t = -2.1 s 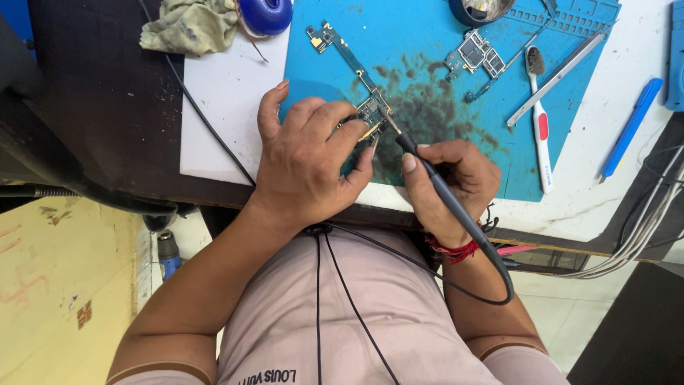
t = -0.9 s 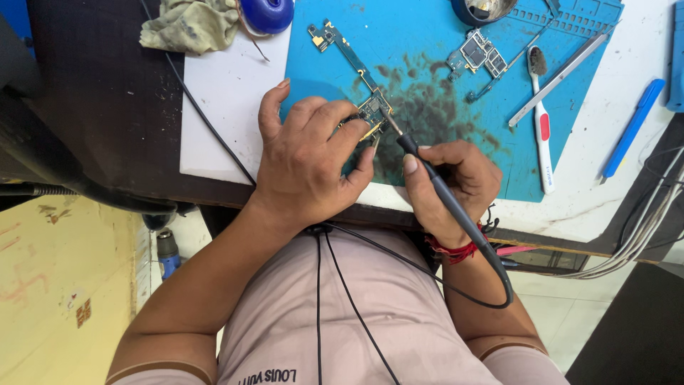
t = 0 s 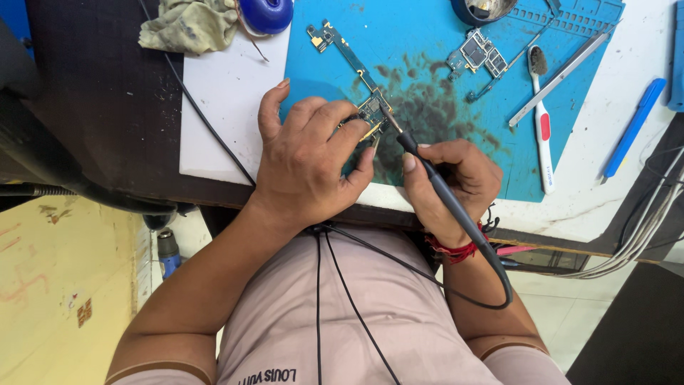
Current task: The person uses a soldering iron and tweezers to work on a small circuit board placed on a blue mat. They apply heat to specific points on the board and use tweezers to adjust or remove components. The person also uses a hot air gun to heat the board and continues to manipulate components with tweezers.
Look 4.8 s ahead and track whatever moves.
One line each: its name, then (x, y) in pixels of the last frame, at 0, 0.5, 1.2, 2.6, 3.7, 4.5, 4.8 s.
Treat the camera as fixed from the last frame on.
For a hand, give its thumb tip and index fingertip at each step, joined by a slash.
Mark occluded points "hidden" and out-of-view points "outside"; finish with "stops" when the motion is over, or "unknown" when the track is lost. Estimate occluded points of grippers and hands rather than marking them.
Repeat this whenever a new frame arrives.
black-handled soldering iron: (439, 183) (440, 184) (435, 177) (436, 180) (437, 183) (457, 182) (455, 181)
left hand: (370, 151)/(361, 126) (370, 151)/(362, 126) (370, 151)/(362, 126) (370, 151)/(362, 126) (370, 151)/(362, 126) (354, 145)/(368, 75) (372, 136)/(351, 75)
right hand: (409, 155)/(424, 152) (410, 154)/(425, 150) (405, 155)/(420, 150) (403, 157)/(419, 151) (407, 158)/(422, 154) (435, 151)/(452, 145) (432, 150)/(447, 143)

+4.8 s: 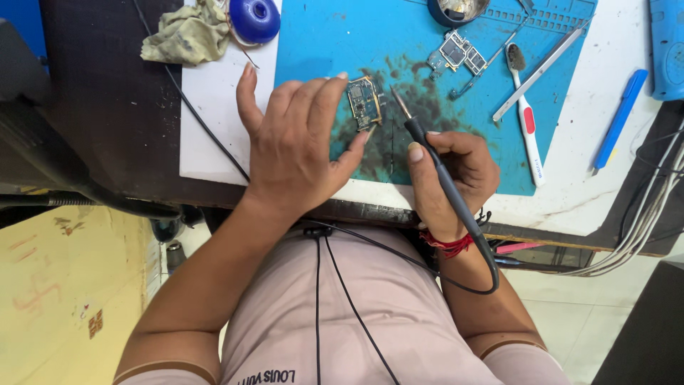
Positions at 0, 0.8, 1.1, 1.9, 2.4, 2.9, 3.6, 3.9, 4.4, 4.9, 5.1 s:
black-handled soldering iron: (445, 176) (423, 169) (418, 168) stops
left hand: (362, 137)/(338, 79) (336, 117)/(334, 102) stops
right hand: (420, 147)/(434, 140) (389, 146)/(403, 137) (386, 146)/(400, 137) (386, 148)/(400, 139) stops

